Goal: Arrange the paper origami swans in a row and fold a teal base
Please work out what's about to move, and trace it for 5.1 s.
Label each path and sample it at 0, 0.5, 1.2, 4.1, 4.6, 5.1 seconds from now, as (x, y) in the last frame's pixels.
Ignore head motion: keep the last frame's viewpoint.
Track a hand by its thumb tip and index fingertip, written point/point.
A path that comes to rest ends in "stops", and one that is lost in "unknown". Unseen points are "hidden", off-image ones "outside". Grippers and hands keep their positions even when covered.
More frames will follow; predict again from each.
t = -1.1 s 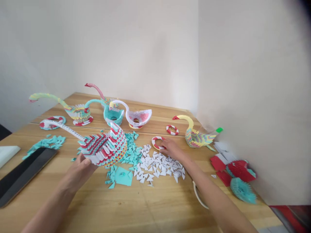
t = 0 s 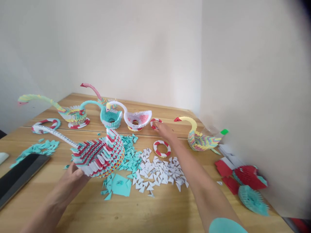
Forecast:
red, white and teal striped origami swan: (100, 155) (101, 155) (106, 153) (162, 122) stops
left hand: (86, 163)/(93, 145) (86, 166)/(96, 149) (96, 164)/(102, 147) (155, 126)/(152, 118) (155, 126)/(154, 120) (154, 129)/(155, 120)
right hand: (156, 129)/(154, 127) (156, 130)/(154, 127) (149, 153)/(147, 135) (167, 125)/(170, 118) (167, 122)/(166, 118) (166, 122)/(166, 118)

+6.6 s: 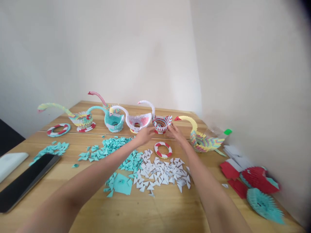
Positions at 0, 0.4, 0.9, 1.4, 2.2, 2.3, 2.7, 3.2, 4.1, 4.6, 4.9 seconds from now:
right hand: (167, 126)/(168, 121) (162, 129)/(168, 118) (162, 129)/(166, 120) (162, 130)/(167, 121) (154, 121)/(153, 115) (154, 120)/(153, 115) (153, 115)/(152, 116) (154, 115)/(152, 116) (134, 111)/(130, 107) (123, 109)/(122, 111) (125, 109)/(124, 112)

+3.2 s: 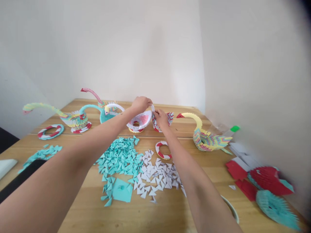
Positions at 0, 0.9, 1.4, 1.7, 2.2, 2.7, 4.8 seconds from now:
white and pink origami swan: (139, 122) (139, 122) (135, 122) (134, 122) (130, 123) (113, 120) (113, 120)
teal origami swan: (106, 116) (106, 116) (106, 116) (106, 116) (106, 116) (106, 116) (113, 121)
left hand: (150, 104)/(152, 105) (99, 106)/(102, 105) (109, 106)/(110, 108) (110, 104)/(113, 106) (102, 97)/(105, 94) (76, 107)/(79, 106) (104, 118)/(109, 110)
right hand: (154, 112)/(152, 114) (132, 109)/(128, 104) (120, 107)/(119, 110) (122, 107)/(121, 110) (120, 107)/(120, 110) (105, 101)/(101, 98) (113, 125)/(116, 119)

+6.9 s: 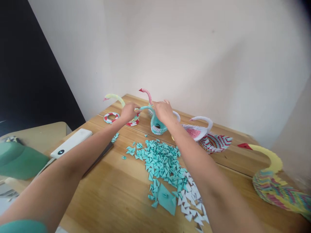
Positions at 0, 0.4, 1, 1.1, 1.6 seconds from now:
right hand: (155, 107)/(151, 106) (154, 110)/(152, 111) (156, 110)/(155, 112) stops

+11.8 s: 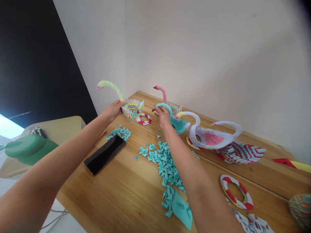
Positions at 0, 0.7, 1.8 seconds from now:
multicolored origami swan with pale green neck: (132, 109) (147, 197) (145, 195)
left hand: (127, 102)/(128, 103) (146, 181)/(151, 172) (152, 102)/(150, 103)

